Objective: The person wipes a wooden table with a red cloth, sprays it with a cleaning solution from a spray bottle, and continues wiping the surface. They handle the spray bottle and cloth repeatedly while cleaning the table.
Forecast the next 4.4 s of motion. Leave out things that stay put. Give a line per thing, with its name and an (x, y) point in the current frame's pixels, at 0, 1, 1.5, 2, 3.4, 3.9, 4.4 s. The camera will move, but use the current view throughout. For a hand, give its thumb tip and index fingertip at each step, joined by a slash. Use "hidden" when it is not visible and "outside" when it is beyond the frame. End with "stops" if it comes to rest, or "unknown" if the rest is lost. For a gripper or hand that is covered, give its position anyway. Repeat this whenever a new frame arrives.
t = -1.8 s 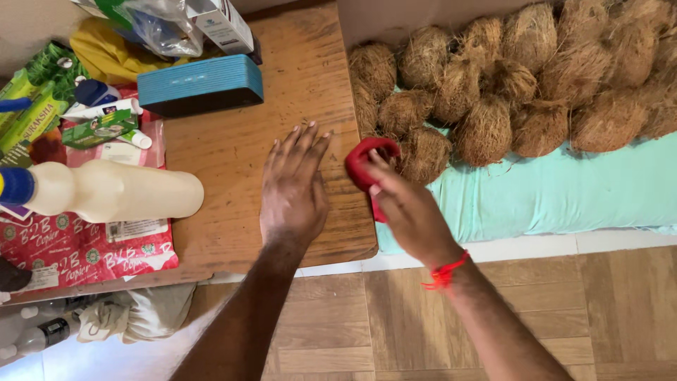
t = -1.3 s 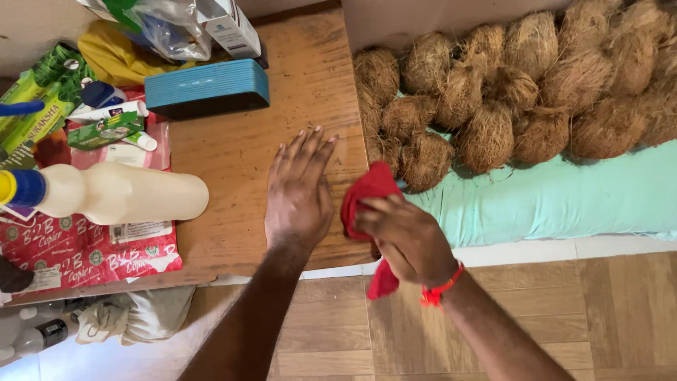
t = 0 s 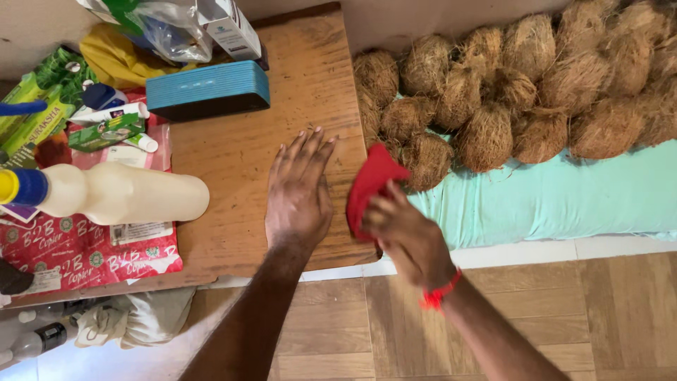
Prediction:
red cloth: (373, 185) (390, 167) (393, 162) (367, 147) (357, 104) (354, 101) (352, 101)
left hand: (316, 175)/(330, 140) (317, 173)/(329, 140) (317, 175)/(329, 139) (317, 176)/(331, 139) (321, 173)/(327, 142) (321, 178)/(325, 140) (314, 149)/(317, 133)
right hand: (381, 233)/(367, 229) (407, 154)/(390, 135) (429, 155)/(412, 134) (366, 174)/(363, 151) (352, 135)/(347, 107) stops

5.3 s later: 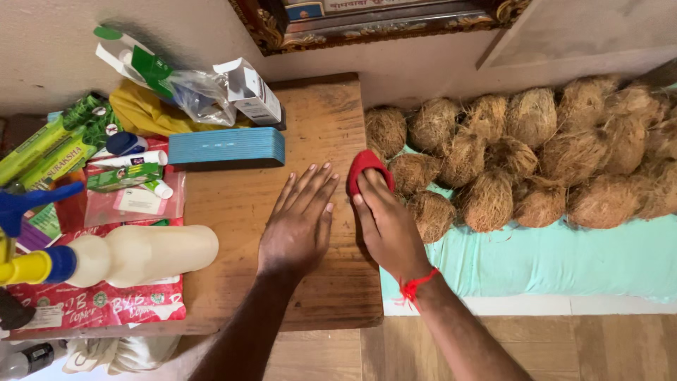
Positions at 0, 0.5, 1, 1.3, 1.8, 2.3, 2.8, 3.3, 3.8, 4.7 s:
red cloth: (368, 169) (372, 198) (373, 199) (370, 162) (371, 183) (375, 232) (381, 183) (372, 240) (366, 131) (371, 227)
right hand: (359, 201)/(362, 177) (361, 228)/(363, 206) (361, 240)/(362, 216) (357, 193)/(358, 172) (361, 214)/(361, 190) (379, 264)/(378, 240) (416, 175)/(388, 168) (382, 280)/(370, 254) (361, 154)/(359, 130) (364, 291)/(363, 244)

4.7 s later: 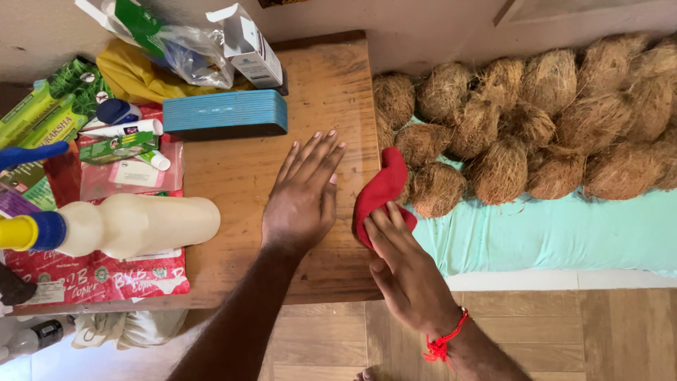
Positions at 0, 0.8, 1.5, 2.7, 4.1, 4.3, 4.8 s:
red cloth: (381, 196) (369, 67) (375, 195) (364, 93) (373, 191) (368, 154) (372, 134)
left hand: (330, 176)/(342, 144) (324, 184)/(342, 144) (323, 182)/(341, 142) stops
right hand: (375, 261)/(371, 215) (366, 92)/(373, 69) (351, 261)/(363, 209) (339, 139)/(355, 107) (346, 261)/(361, 213) (343, 199)/(355, 162) (352, 185)/(363, 150)

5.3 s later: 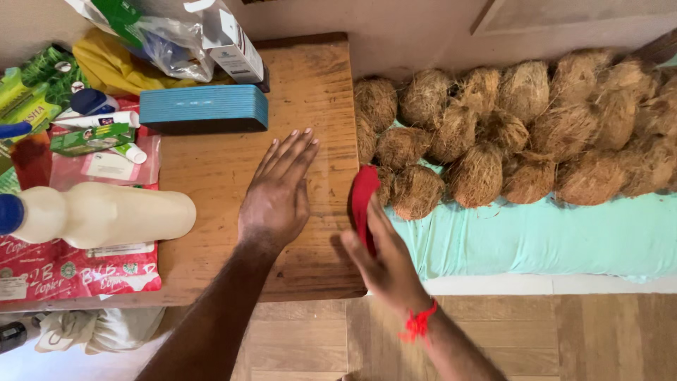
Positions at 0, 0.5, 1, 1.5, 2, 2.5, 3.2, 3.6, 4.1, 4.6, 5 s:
red cloth: (364, 201) (381, 182) (391, 196) (395, 196) (371, 198) (357, 151) (350, 143) (360, 162) (356, 156) (355, 166) (357, 192)
right hand: (349, 231)/(373, 195) (396, 177)/(383, 154) (419, 189)/(408, 168) (426, 186)/(416, 164) (374, 217)/(364, 204) (343, 181)/(352, 185) (347, 177)/(343, 170) (372, 158)/(392, 126) (352, 166)/(351, 139) (344, 167)/(342, 148) (347, 213)/(337, 197)

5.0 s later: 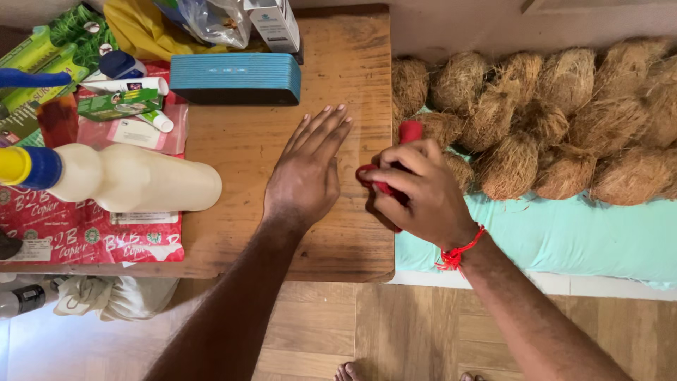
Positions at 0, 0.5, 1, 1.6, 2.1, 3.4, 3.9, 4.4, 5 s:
red cloth: (389, 173) (376, 152) (377, 162) (382, 183) (379, 163) (377, 169) (378, 171) (380, 170) (387, 170)
right hand: (378, 194)/(368, 176) (374, 150)/(362, 129) (371, 159)/(358, 144) (379, 200)/(362, 189) (377, 170)/(358, 157) (367, 182)/(355, 171) (374, 174)/(359, 162) (374, 166)/(361, 145) (378, 154)/(364, 135)

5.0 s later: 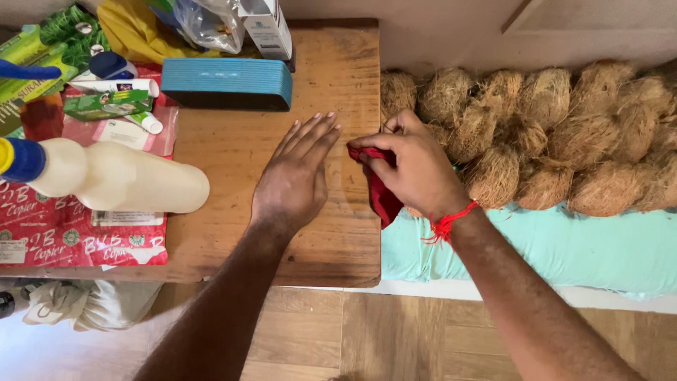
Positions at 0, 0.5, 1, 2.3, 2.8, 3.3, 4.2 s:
red cloth: (378, 178) (379, 183) (385, 180) (370, 185) (372, 188) (379, 214) (378, 223)
right hand: (369, 162)/(355, 144) (367, 175)/(358, 162) (375, 176)/(361, 163) (356, 182)/(359, 164) (359, 183)/(355, 170) (369, 222)/(358, 212) (370, 234)/(353, 227)

